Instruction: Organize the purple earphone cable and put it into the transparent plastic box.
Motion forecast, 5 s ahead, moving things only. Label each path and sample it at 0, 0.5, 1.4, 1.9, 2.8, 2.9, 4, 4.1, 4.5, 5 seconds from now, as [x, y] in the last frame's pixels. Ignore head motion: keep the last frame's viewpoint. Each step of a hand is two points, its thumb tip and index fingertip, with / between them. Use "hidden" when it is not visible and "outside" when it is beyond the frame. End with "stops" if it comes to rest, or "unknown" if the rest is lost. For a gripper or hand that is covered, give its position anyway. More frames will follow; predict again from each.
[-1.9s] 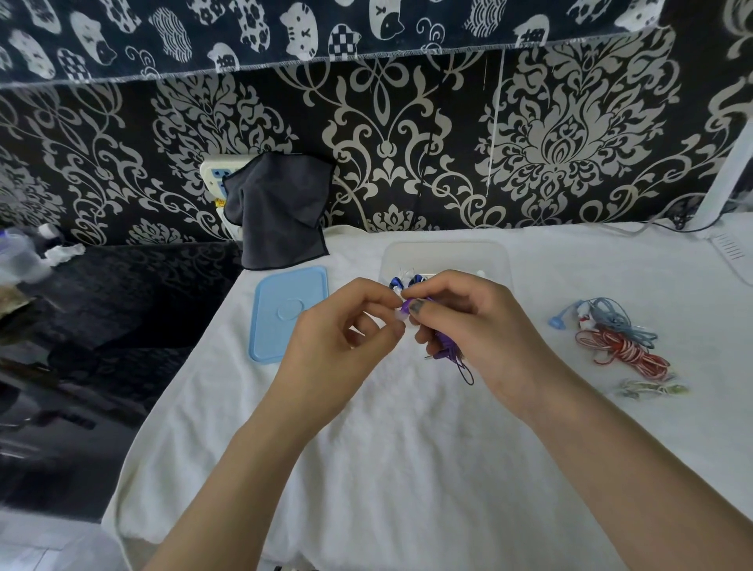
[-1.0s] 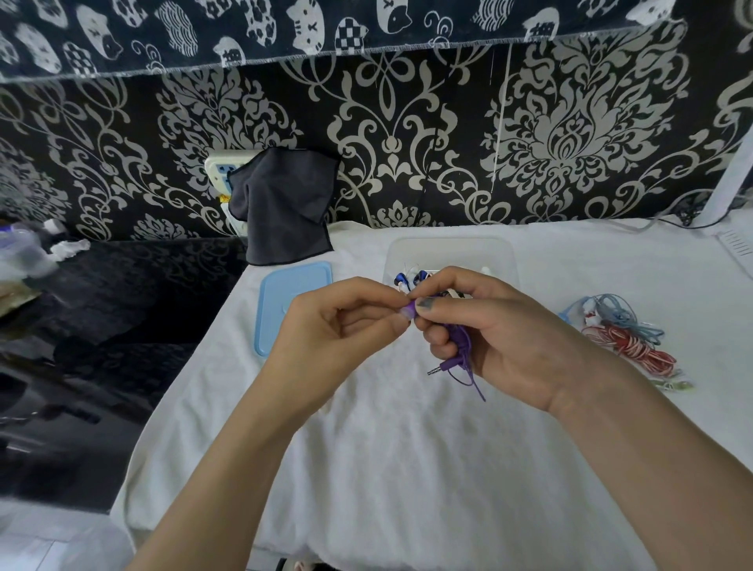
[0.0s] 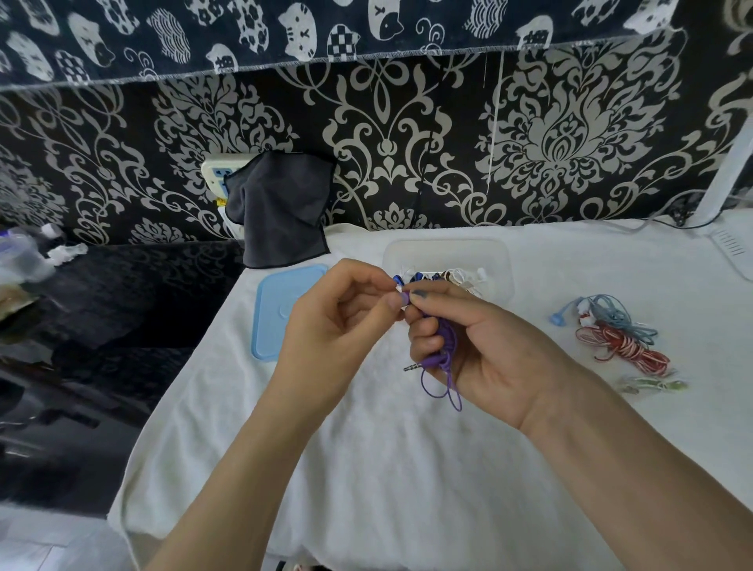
purple earphone cable: [445, 350] [451, 355] [442, 356] [425, 345] [441, 356] [442, 357] [473, 244] [471, 250] [475, 279] [475, 279]
light blue earphone cable: [612, 316] [612, 316] [612, 316] [612, 316] [612, 316] [612, 316] [612, 316] [612, 316] [604, 313] [596, 311]
left hand: [397, 298]/[392, 297] [397, 299]/[400, 296] [400, 299]/[387, 300] [394, 297]/[377, 294] [395, 295]/[396, 289] [394, 295]/[396, 287] [433, 298]/[441, 283] [430, 299]/[438, 285] [440, 308]/[447, 283] [479, 346]/[481, 325]
right hand: [405, 301]/[406, 294] [406, 298]/[394, 293] [403, 295]/[396, 288] [393, 293]/[392, 290] [399, 285]/[405, 299] [397, 286]/[402, 296] [465, 227]/[463, 214] [465, 251]/[458, 233] [529, 245]/[510, 220] [609, 313]/[600, 295]

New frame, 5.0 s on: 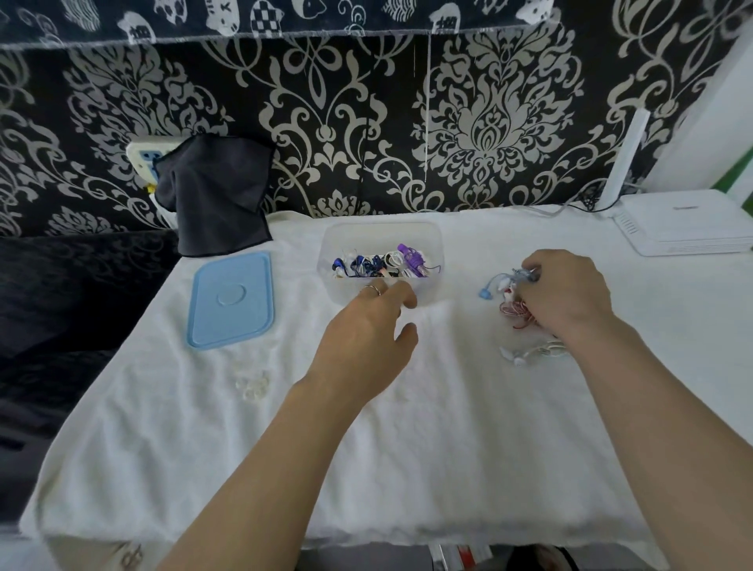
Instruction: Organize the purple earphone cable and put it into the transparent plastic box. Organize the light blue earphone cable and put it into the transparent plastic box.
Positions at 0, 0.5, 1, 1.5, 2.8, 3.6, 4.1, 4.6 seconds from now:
light blue earphone cable: [512, 280] [475, 278] [389, 374] [314, 378] [282, 375] [331, 365] [400, 344] [386, 334]
left hand: [411, 319]/[413, 299] [414, 325]/[393, 266] [346, 346]/[344, 352] [283, 340]/[286, 334] [248, 349]/[246, 345] [318, 351]/[320, 349] [334, 339]/[327, 326] [332, 308]/[322, 307]
right hand: [528, 285]/[521, 270] [468, 249]/[459, 237] [347, 324]/[351, 329] [301, 325]/[299, 331] [307, 365]/[308, 361] [363, 342]/[337, 348] [359, 310]/[352, 305] [345, 288]/[338, 286]

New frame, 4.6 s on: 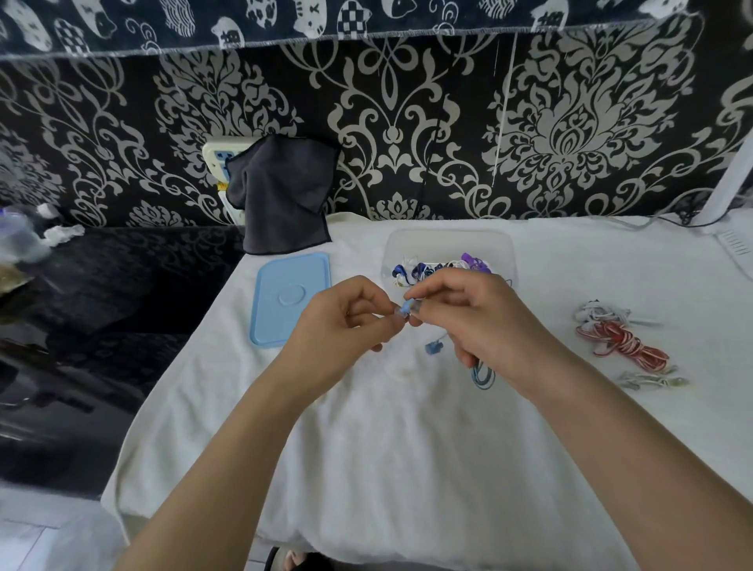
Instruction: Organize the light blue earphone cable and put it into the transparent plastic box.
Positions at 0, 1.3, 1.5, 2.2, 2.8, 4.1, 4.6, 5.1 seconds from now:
light blue earphone cable: [478, 365] [465, 354] [466, 355] [456, 358] [437, 352] [428, 353] [436, 356] [441, 352]
left hand: [399, 320]/[388, 319] [389, 300]/[391, 291] [396, 302]/[391, 289] [385, 300]/[379, 289] [376, 279]/[378, 282] [381, 278]/[376, 259] [388, 274]/[395, 268] [386, 281]/[400, 267]
right hand: [416, 302]/[408, 299] [409, 290]/[412, 294] [409, 290]/[413, 293] [400, 289]/[404, 290] [395, 282]/[393, 282] [396, 277]/[393, 279] [402, 273]/[405, 280] [409, 277]/[400, 277]

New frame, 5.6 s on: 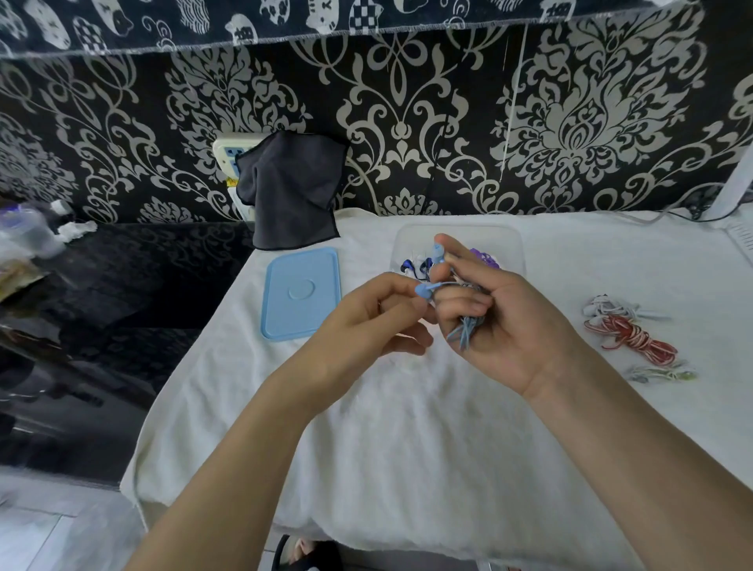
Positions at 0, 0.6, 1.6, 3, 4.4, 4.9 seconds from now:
light blue earphone cable: [464, 320] [469, 358] [484, 361] [472, 350] [467, 339] [471, 337]
left hand: [417, 302]/[428, 305] [407, 300]/[404, 293] [404, 353]/[406, 353] [402, 297]/[408, 290] [397, 292]/[401, 277] [402, 291]/[406, 276]
right hand: [443, 260]/[434, 238] [420, 287]/[413, 294] [430, 295]/[425, 300] [421, 282]/[414, 288] [416, 273]/[421, 288] [420, 271]/[424, 284]

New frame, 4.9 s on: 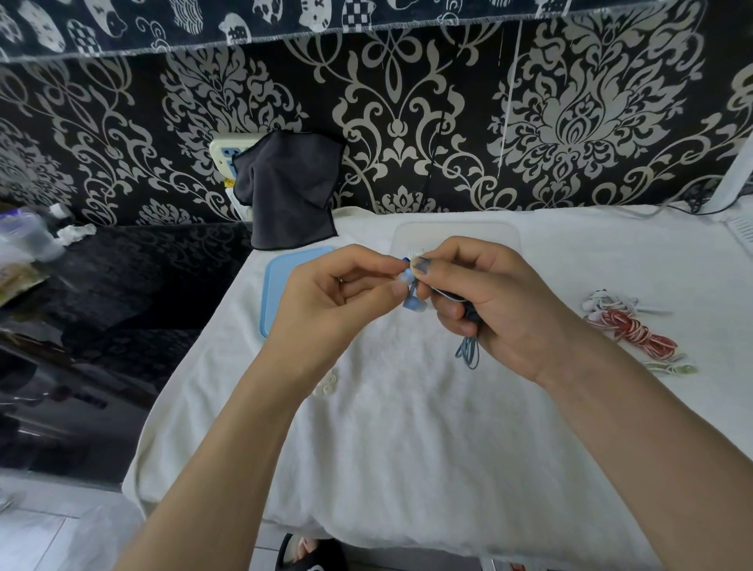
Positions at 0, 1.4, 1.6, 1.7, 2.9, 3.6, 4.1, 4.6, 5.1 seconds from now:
light blue earphone cable: [468, 333] [451, 324] [453, 323] [456, 323] [437, 338] [443, 341] [441, 345] [450, 340] [456, 331]
left hand: [398, 289]/[402, 274] [393, 259]/[390, 261] [386, 259]/[387, 261] [385, 261]/[388, 264] [390, 258]/[397, 251] [392, 262]/[389, 267] [394, 272]/[391, 266] [396, 261]/[402, 256] [395, 260]/[403, 247]
right hand: [416, 268]/[420, 281] [417, 248]/[423, 264] [416, 251]/[419, 263] [415, 252]/[424, 267] [406, 246]/[405, 258] [411, 248]/[404, 256] [403, 249]/[400, 261] [414, 245]/[414, 260] [414, 247]/[416, 262]

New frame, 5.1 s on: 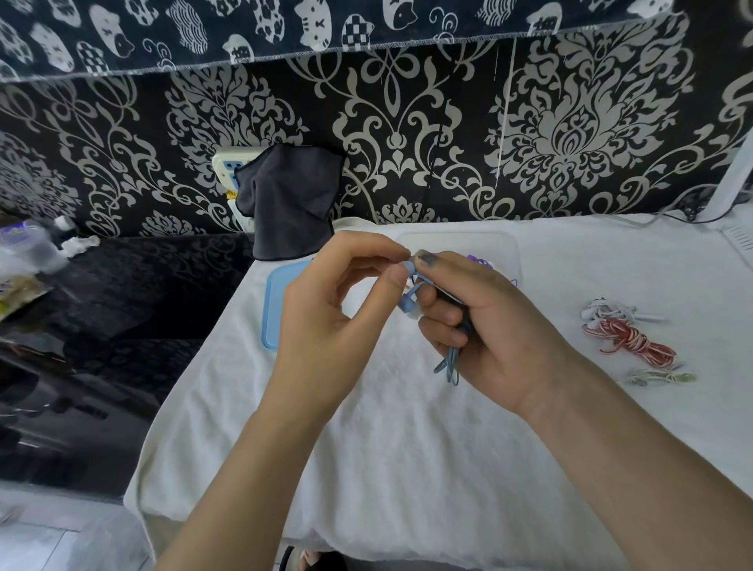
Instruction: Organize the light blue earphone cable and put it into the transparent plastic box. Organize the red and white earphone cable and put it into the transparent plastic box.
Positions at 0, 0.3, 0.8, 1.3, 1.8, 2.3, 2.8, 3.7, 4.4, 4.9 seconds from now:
light blue earphone cable: [455, 341] [462, 331] [465, 332] [487, 296] [474, 271] [463, 267] stops
red and white earphone cable: [632, 340] [632, 340] [632, 340] [632, 340] [632, 340] [641, 342] [647, 344] [540, 369] [446, 383] [402, 382]
left hand: [395, 272]/[403, 260] [403, 283]/[404, 261] [407, 288]/[403, 270] [410, 282]/[407, 256] [437, 292]/[439, 264] [461, 308]/[470, 282] [502, 364]/[501, 341] [456, 333]/[465, 342] [407, 335]/[403, 353] [323, 387]/[326, 377]
right hand: [414, 259]/[416, 274] [419, 265]/[400, 268] [422, 273]/[400, 275] [465, 247]/[457, 242] [454, 228]/[447, 236] [554, 254]/[541, 228] [615, 347]/[616, 318] [488, 306]/[466, 325] [414, 320]/[415, 326] [390, 340]/[383, 332]

